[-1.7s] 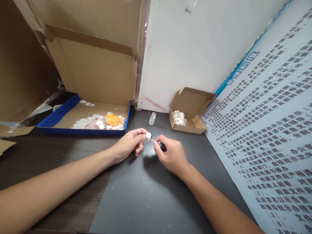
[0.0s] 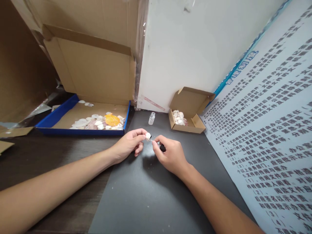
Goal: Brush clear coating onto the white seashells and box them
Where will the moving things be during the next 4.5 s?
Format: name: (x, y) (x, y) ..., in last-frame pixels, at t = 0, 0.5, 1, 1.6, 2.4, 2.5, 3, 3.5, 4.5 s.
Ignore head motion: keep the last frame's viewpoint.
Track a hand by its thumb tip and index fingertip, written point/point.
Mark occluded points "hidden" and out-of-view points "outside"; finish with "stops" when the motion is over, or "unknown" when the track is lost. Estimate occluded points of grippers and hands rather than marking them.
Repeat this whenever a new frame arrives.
small white seashell: (148, 136) (148, 136) (147, 137) (146, 134) (144, 134) (144, 134) (143, 132) (143, 135) (143, 136)
small brush with black cap handle: (160, 146) (160, 146) (159, 144) (158, 142) (155, 143) (154, 142) (152, 145) (151, 147) (153, 144)
left hand: (149, 137)/(147, 138) (149, 136)/(147, 139) (148, 136)/(146, 138) (146, 134)/(143, 135) (144, 135)/(142, 135) (145, 135)/(143, 134) (144, 133)/(142, 133) (144, 135)/(142, 135) (144, 135)/(142, 137)
right hand: (154, 143)/(154, 147) (154, 143)/(154, 147) (155, 143)/(154, 145) (157, 142)/(158, 149) (153, 149)/(153, 150) (151, 147)/(150, 150) (146, 148)/(156, 155) (146, 151)/(156, 156) (151, 145)/(162, 155)

